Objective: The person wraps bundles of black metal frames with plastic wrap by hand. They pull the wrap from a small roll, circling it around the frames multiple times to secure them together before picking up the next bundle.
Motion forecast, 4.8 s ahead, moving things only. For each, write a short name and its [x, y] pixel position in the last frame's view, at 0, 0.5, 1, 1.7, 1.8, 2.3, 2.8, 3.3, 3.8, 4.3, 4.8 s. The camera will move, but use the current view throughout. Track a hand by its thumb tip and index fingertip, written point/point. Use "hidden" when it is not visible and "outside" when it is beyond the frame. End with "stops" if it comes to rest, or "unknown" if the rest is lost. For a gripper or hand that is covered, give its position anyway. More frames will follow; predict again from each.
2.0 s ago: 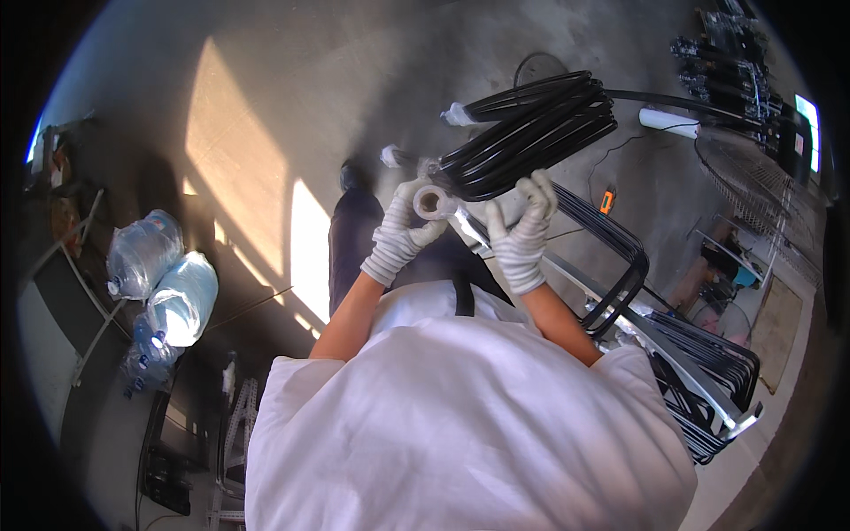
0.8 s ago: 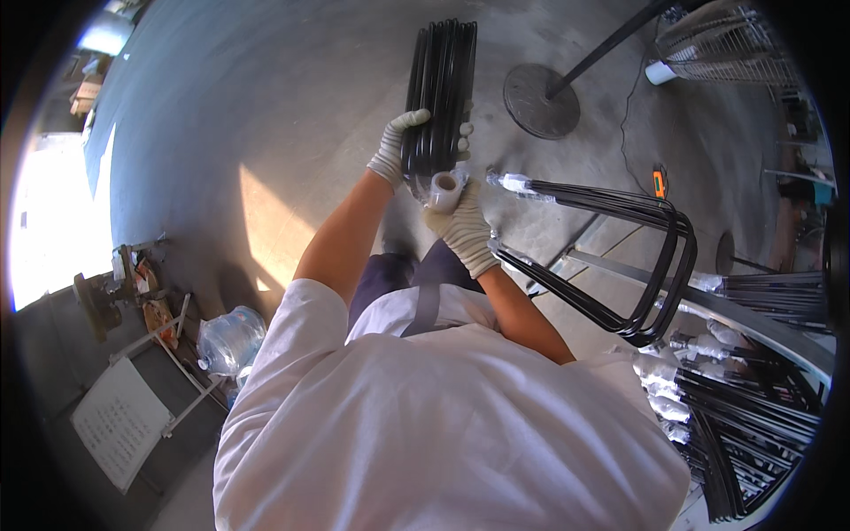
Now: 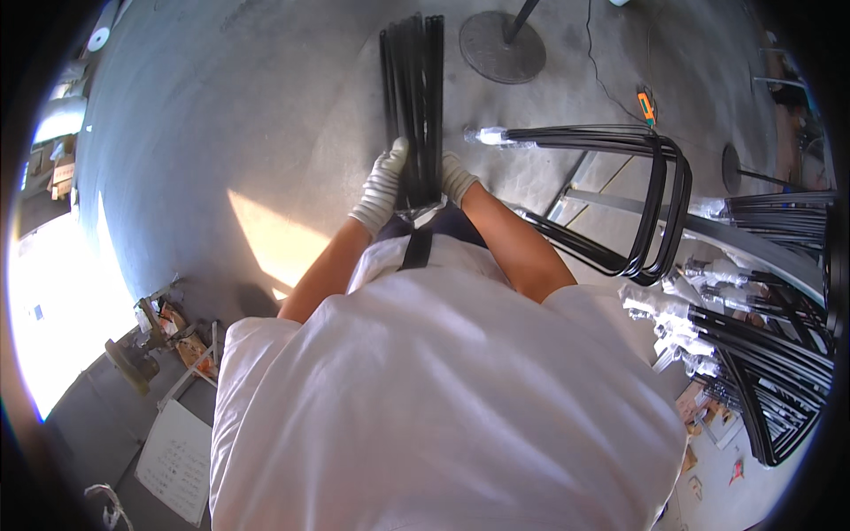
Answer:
small roll of plastic wrap: hidden hidden hidden [354, 241] [359, 242] [392, 235] [432, 256] [422, 279] hidden hidden hidden
bundle of black metal frames: [413, 109] [427, 133] [404, 142] [399, 167] [402, 163] [428, 147] [450, 171] [444, 181] [434, 165] [426, 148] [425, 154]
left hand: [403, 147]/[411, 151] [376, 166]/[394, 157] [379, 168]/[389, 174] [348, 214]/[353, 201] [360, 227]/[361, 212] [364, 201]/[437, 204] [443, 119]/[503, 145] [444, 127]/[486, 147] [444, 140]/[479, 163] [406, 216]/[414, 207] [421, 194]/[423, 177]
right hand: [410, 153]/[404, 154] [398, 172]/[388, 173] [397, 199]/[415, 186] [389, 225]/[411, 212] [369, 256]/[391, 233] [383, 263]/[414, 236] [413, 281]/[444, 241] [409, 306]/[431, 269] [433, 195]/[437, 187] [429, 188]/[420, 187] [411, 137]/[473, 102]

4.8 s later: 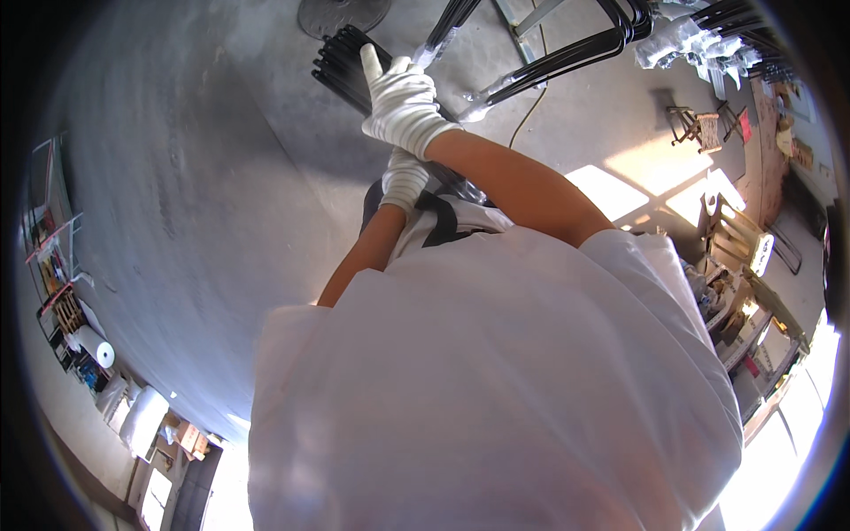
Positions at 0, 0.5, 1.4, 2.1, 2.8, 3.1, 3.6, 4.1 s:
small roll of plastic wrap: hidden [440, 173] [478, 149] hidden hidden [386, 173] [383, 124] [419, 100]
bundle of black metal frames: [398, 119] [397, 123] [408, 138] [374, 127] [388, 143] [395, 144] [358, 120] [401, 135]
left hand: [431, 146]/[418, 136] [437, 176]/[434, 159] [388, 113]/[423, 91] [367, 143]/[355, 127] [388, 145]/[388, 152] [387, 147]/[393, 153] [361, 126]/[367, 113] [348, 116]/[379, 77]
right hand: [375, 121]/[379, 50] [381, 131]/[395, 71] [450, 139]/[453, 117] [401, 170]/[402, 156] [328, 120]/[337, 45] [336, 107]/[327, 46] [386, 151]/[397, 128] [427, 131]/[423, 92]

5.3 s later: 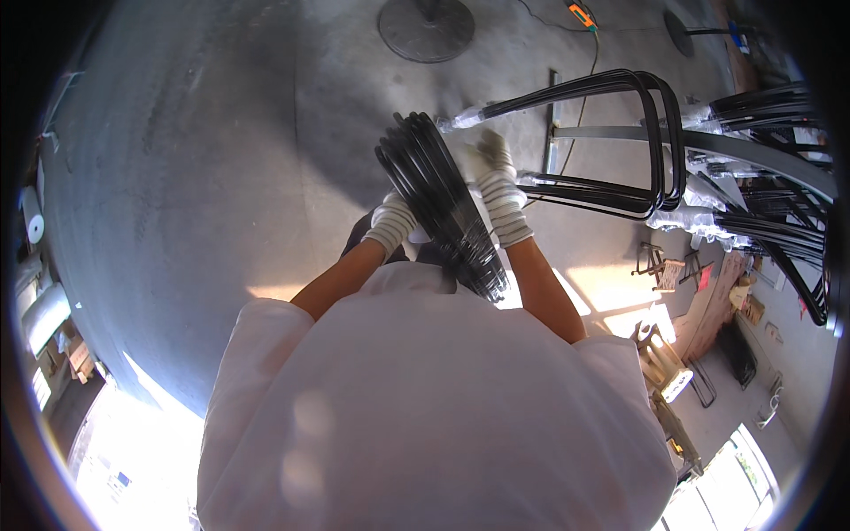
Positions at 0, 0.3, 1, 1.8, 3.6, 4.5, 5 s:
small roll of plastic wrap: hidden hidden [438, 181] hidden [378, 164] [354, 187] [345, 195]
bundle of black metal frames: [445, 206] [447, 231] [459, 239] [427, 218] [428, 225] [446, 213] [423, 219]
left hand: [429, 198]/[424, 187] [422, 185]/[416, 176] [420, 181]/[432, 181] [398, 172]/[430, 148] [383, 142]/[384, 127] [427, 187]/[424, 182] [343, 178]/[364, 186]
right hand: [436, 165]/[473, 127] [393, 172]/[404, 112] [420, 199]/[440, 166] [454, 179]/[449, 173] [351, 181]/[362, 143] [406, 178]/[404, 180] [336, 155]/[363, 156]

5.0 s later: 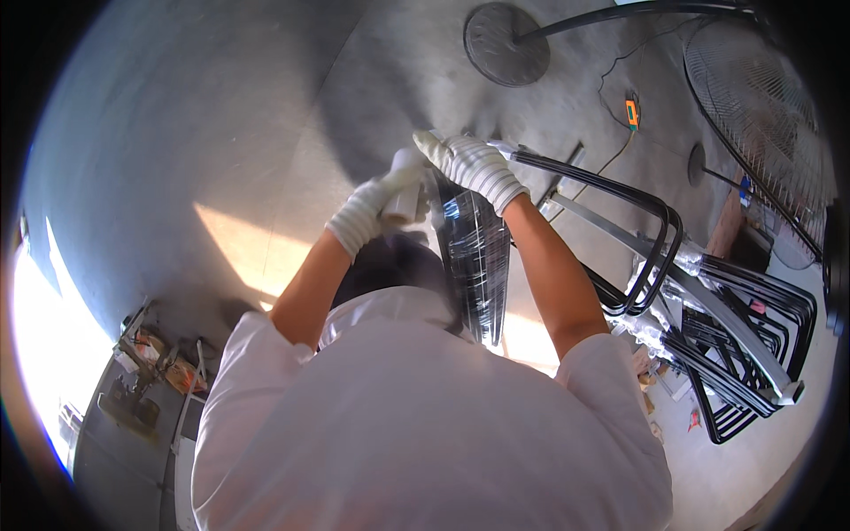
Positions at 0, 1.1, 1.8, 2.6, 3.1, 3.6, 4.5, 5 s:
small roll of plastic wrap: [402, 186] [525, 167] [477, 165] [419, 166] [462, 141] hidden hidden [390, 226]
bundle of black metal frames: [474, 252] [477, 243] [472, 250] [458, 256] [468, 253] [467, 258] [467, 258] [456, 275]
left hand: [415, 169]/[422, 185] [470, 159]/[475, 155] [435, 220]/[447, 220] [398, 143]/[401, 163] [441, 172]/[451, 169] [418, 177]/[418, 173] [432, 214]/[441, 218] [386, 202]/[395, 200]
right hand: [421, 142]/[434, 154] [517, 162]/[517, 144] [475, 203]/[457, 196] [390, 147]/[414, 148] [433, 145]/[448, 117] [480, 192]/[470, 188] [449, 197]/[439, 192] [400, 215]/[408, 194]

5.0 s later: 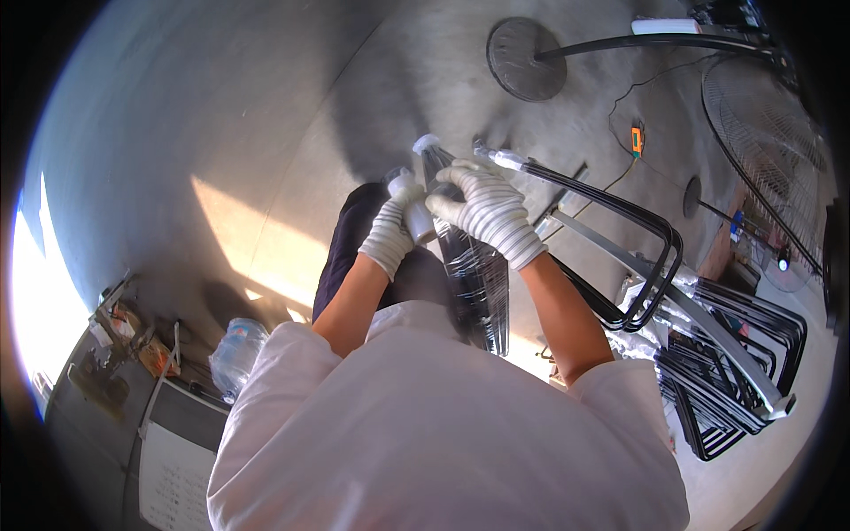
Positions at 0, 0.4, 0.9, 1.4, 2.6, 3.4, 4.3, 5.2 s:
small roll of plastic wrap: [414, 212] [424, 177] [345, 120] [481, 184] [501, 471] [431, 502] [405, 492] [404, 494]
bundle of black metal frames: [475, 272] [479, 268] [493, 271] [486, 236] [442, 481] [394, 494] [380, 485] [389, 496]
left hand: [415, 187]/[422, 187] [441, 166]/[433, 160] [340, 81]/[385, 75] [506, 145]/[499, 157] [525, 478]/[516, 472] [443, 507]/[434, 504] [417, 498]/[410, 492] [413, 500]/[408, 492]
right hand: [437, 197]/[446, 178] [451, 189]/[467, 168] [493, 168]/[502, 160] [499, 303]/[504, 282] [441, 504]/[419, 487] [383, 511]/[371, 502] [373, 496]/[364, 489] [403, 499]/[402, 501]

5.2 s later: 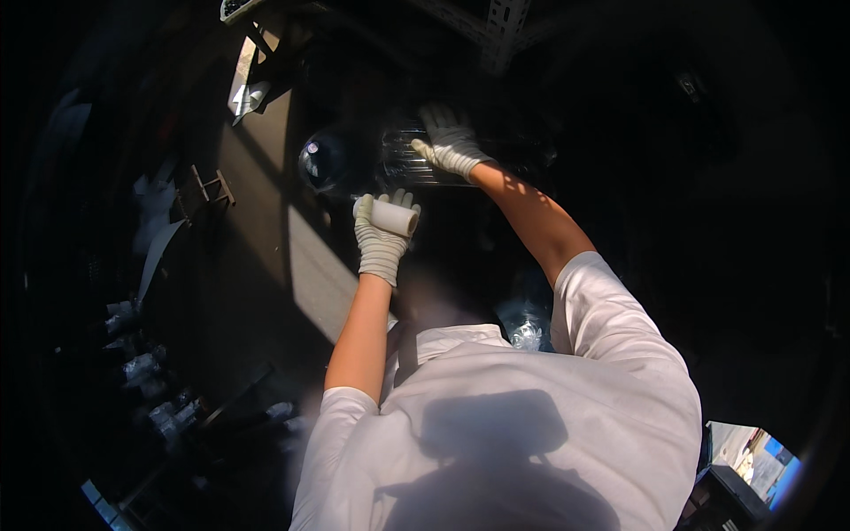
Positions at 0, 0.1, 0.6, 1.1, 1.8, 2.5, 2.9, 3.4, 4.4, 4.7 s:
small roll of plastic wrap: [392, 218] [390, 215] [401, 214] [331, 339] [296, 508] [202, 460] [202, 454] [228, 484] [251, 501] [257, 519]
bundle of black metal frames: [202, 459] [202, 459] [202, 459] [202, 459] [202, 459] [209, 463] [212, 458] [241, 483] [281, 502] [281, 502]
left hand: [368, 194]/[385, 194] [369, 192]/[386, 191] [372, 196]/[393, 192] [302, 342]/[322, 321] [295, 510]/[289, 502] [233, 471]/[233, 468] [228, 476]/[227, 473] [249, 499]/[249, 496] [271, 523]/[271, 524] [266, 519]/[264, 518]
right hand: [415, 142]/[428, 109] [418, 142]/[433, 116] [393, 139]/[397, 110] [340, 372]/[331, 331] [301, 516]/[297, 505] [207, 466]/[204, 459] [205, 461]/[205, 451] [227, 489]/[233, 482] [247, 504]/[254, 499] [259, 521]/[255, 517]

